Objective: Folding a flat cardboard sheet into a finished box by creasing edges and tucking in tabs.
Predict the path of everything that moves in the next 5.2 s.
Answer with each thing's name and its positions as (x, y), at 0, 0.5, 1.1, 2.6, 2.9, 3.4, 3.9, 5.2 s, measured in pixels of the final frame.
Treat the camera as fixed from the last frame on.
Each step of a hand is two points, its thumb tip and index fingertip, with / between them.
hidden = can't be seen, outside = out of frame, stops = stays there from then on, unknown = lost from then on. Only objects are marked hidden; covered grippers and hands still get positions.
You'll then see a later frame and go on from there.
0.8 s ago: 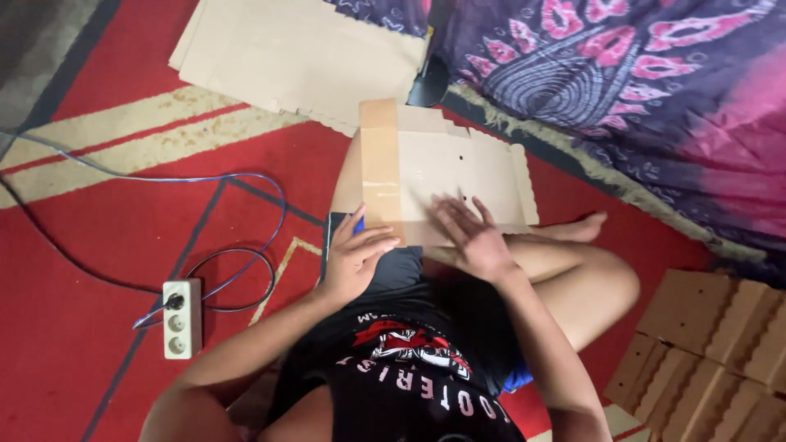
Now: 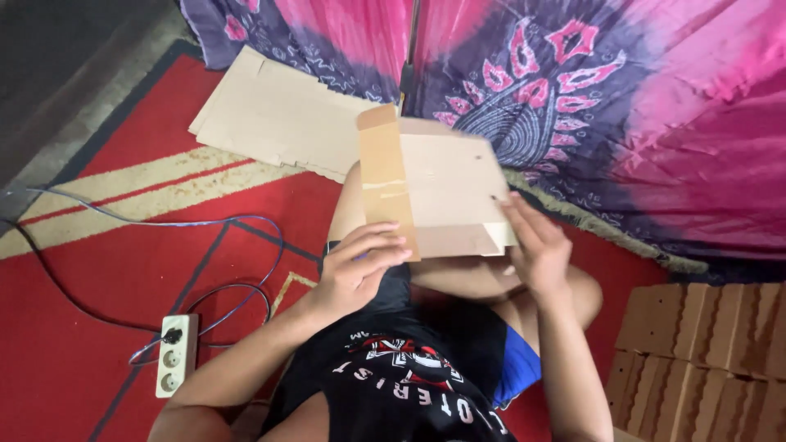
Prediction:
die-cut cardboard box blank: (437, 193) (558, 227) (478, 234) (468, 238) (468, 236) (466, 238) (471, 225) (463, 226)
left hand: (401, 251)/(412, 255) (422, 284)/(435, 282) (390, 251)/(398, 258) (375, 263)/(387, 264) (374, 266)/(387, 265) (372, 266)/(383, 261) (377, 262)/(388, 263) (376, 266)/(386, 270)
right hand: (517, 229)/(500, 204) (576, 293)/(563, 290) (482, 299)/(470, 279) (383, 184)/(398, 165) (385, 182)/(397, 162) (382, 259)/(377, 238) (384, 210)/(380, 190) (382, 222)/(376, 197)

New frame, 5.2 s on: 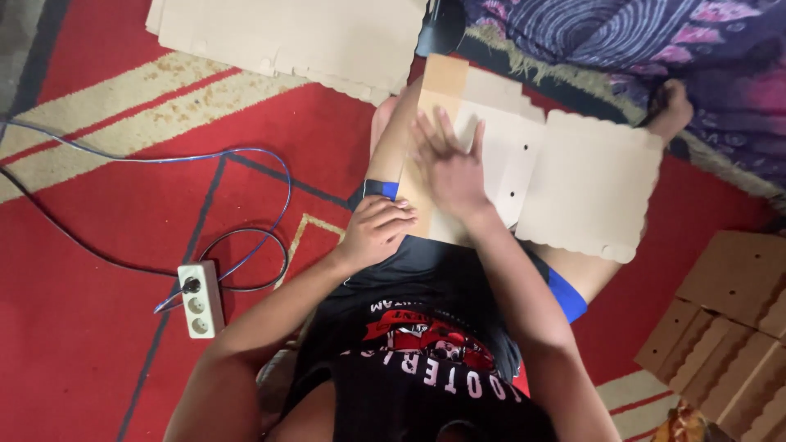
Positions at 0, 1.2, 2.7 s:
die-cut cardboard box blank: (522, 169) (514, 182) (535, 184)
left hand: (408, 216)/(419, 222) (397, 225)/(419, 216) (424, 239)/(430, 206)
right hand: (417, 154)/(411, 122) (424, 209)/(419, 171) (494, 161)/(508, 132)

